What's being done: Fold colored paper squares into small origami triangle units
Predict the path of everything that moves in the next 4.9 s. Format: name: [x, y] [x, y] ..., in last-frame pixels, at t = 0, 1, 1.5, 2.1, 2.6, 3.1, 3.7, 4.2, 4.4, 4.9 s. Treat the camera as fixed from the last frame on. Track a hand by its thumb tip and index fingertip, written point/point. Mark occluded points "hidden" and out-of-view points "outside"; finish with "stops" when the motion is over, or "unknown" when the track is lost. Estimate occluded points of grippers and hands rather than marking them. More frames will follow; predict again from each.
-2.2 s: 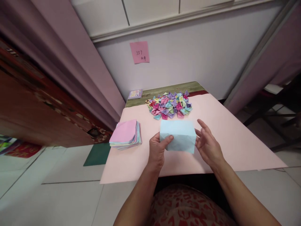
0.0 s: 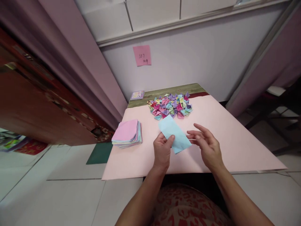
light blue paper square: [174, 134] [178, 134] [171, 136] [174, 137] [175, 136] [176, 135] [173, 136] [181, 142] [181, 143] [179, 144]
left hand: [176, 136]/[174, 132] [174, 136]/[172, 135] [175, 135]/[173, 134] [177, 137]/[179, 141] [172, 136]/[176, 140] [178, 137]/[179, 143] [179, 140]/[176, 139] [174, 138]/[173, 139] stops
right hand: [197, 135]/[193, 126] [189, 137]/[189, 139] [188, 143]/[185, 131] [189, 146]/[186, 144] [190, 141]/[188, 138] [192, 138]/[189, 138] [188, 142]/[191, 141] [184, 145]/[185, 148] [183, 146]/[184, 149] [183, 148]/[187, 152]

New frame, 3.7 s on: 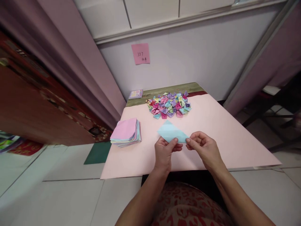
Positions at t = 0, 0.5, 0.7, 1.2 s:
light blue paper square: [173, 134] [180, 140] [180, 141] [179, 142]
left hand: [178, 138]/[175, 137] [174, 136]/[173, 137] [171, 134]/[171, 136] [176, 136]/[170, 136]
right hand: [187, 139]/[190, 139] [183, 142]/[185, 145] [183, 144]/[183, 146] [182, 146]/[186, 150]

